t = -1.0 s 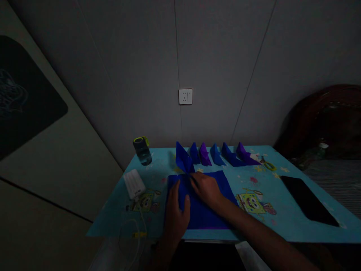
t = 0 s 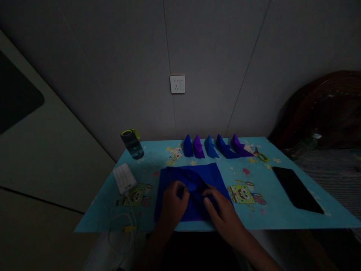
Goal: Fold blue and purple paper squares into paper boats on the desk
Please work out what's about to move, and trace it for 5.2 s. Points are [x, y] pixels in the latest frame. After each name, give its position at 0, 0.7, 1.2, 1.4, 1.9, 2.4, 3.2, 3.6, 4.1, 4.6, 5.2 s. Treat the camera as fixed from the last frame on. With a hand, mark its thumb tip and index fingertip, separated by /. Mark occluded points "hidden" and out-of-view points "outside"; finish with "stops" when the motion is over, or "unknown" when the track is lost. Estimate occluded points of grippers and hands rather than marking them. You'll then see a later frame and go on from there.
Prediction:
dark blue origami paper boat: [192, 187] [197, 196] [200, 200] [199, 196] [201, 200] [196, 201] [199, 207] [199, 210] [199, 210] [190, 191] [191, 192]
left hand: [185, 188]/[186, 189] [193, 199]/[194, 192] [189, 199]/[191, 191] [185, 194]/[186, 182] [189, 193]/[189, 188] unknown
right hand: [206, 201]/[201, 197] [204, 203]/[201, 187] [212, 200]/[207, 185] [217, 194]/[214, 181] [212, 204]/[204, 194] [218, 189]/[213, 189] [231, 180]/[225, 183] [224, 179]/[221, 174] [228, 171]/[224, 178] [226, 197]/[221, 187] [225, 197]/[227, 186]

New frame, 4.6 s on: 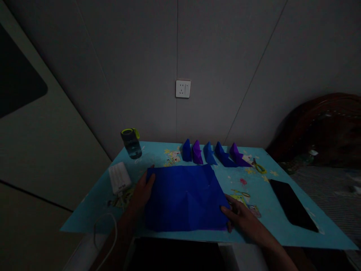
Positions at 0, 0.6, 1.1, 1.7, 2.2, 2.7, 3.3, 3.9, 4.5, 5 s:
left hand: [154, 173]/[155, 167] [159, 206]/[153, 188] [159, 214]/[157, 207] [182, 210]/[186, 196] [174, 199]/[172, 186] [162, 186]/[156, 175] [158, 182]/[158, 175] [160, 180]/[160, 178] [168, 191]/[180, 182] [183, 205]/[188, 190]
right hand: [222, 206]/[218, 196] [222, 206]/[223, 195] [225, 211]/[220, 198] [182, 202]/[182, 186] [203, 192]/[210, 180] [211, 186]/[216, 176] [227, 182]/[227, 179] [226, 183]/[225, 185] [216, 193]/[206, 182] [196, 194]/[200, 180]

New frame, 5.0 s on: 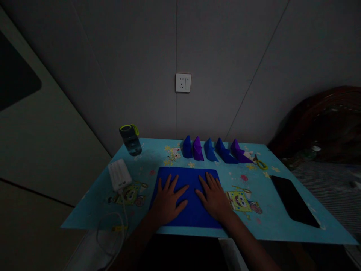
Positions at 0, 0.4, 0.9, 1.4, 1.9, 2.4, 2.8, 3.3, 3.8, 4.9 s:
dark blue origami paper boat: [187, 148] [187, 148] [186, 147] [181, 179] [190, 192] [190, 193] [195, 194] [192, 196] [195, 192] [190, 192]
left hand: [184, 201]/[188, 186] [183, 201]/[189, 188] [183, 193]/[185, 177] [177, 184]/[178, 175] [183, 193]/[185, 185] [181, 189]/[183, 183] [185, 193]/[188, 181] [172, 188]/[167, 174] [163, 186]/[156, 169] [156, 170]/[151, 161]
right hand: [196, 190]/[200, 176] [198, 187]/[202, 175] [188, 159]/[190, 159] [190, 209]/[185, 199] [199, 197]/[194, 187] [201, 198]/[197, 187] [205, 197]/[202, 185] [217, 185]/[210, 187] [234, 182]/[230, 182] [227, 200]/[223, 205]

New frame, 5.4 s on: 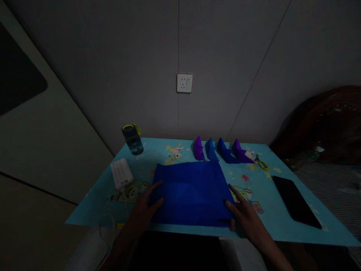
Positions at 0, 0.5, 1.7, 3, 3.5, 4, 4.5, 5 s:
dark blue origami paper boat: [191, 193] [190, 196] [194, 201] [191, 196] [188, 196] stops
purple origami paper boat: [198, 148] [198, 148] [198, 148] [198, 148] [199, 148] [186, 172] [188, 194] [200, 199]
left hand: [163, 197]/[162, 183] [163, 200]/[166, 189] [167, 183]/[160, 171] [164, 185]/[168, 172] [195, 203]/[198, 188] [178, 179]/[177, 170] [181, 185]/[183, 173] [190, 189]/[193, 176]
right hand: [225, 200]/[225, 187] [227, 212]/[222, 200] [219, 186]/[221, 176] [216, 185]/[220, 171] [199, 162]/[201, 160] [195, 200]/[190, 193] [199, 205]/[191, 199] [199, 192]/[201, 185]

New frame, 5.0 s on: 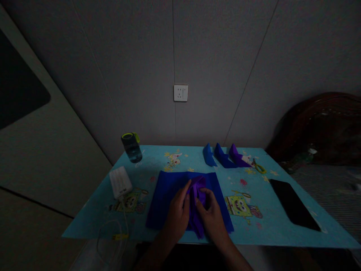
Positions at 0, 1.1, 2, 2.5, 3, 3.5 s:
purple origami paper boat: [196, 203] [195, 207] [195, 194] [190, 197] [187, 201] [187, 201]
right hand: [197, 197]/[199, 191] [203, 203]/[198, 201] [230, 185]/[227, 184] [220, 204]/[225, 186] [217, 211]/[210, 206] [206, 211]/[202, 198]

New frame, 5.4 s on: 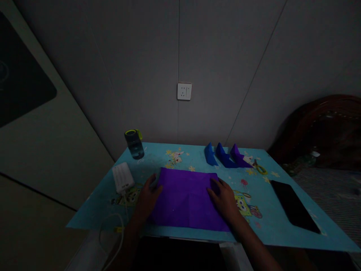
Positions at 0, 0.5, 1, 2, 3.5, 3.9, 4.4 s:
purple origami paper boat: [188, 198] [192, 192] [194, 184] [188, 191] stops
light blue origami paper boat: [210, 155] [210, 155] [210, 155] [210, 155] [192, 187] [192, 189] [196, 189]
right hand: [210, 188]/[212, 178] [221, 182]/[218, 179] [224, 181]/[223, 182] [203, 192]/[204, 179] [202, 189]/[199, 188] [203, 193]/[198, 191] [203, 189]/[203, 186]

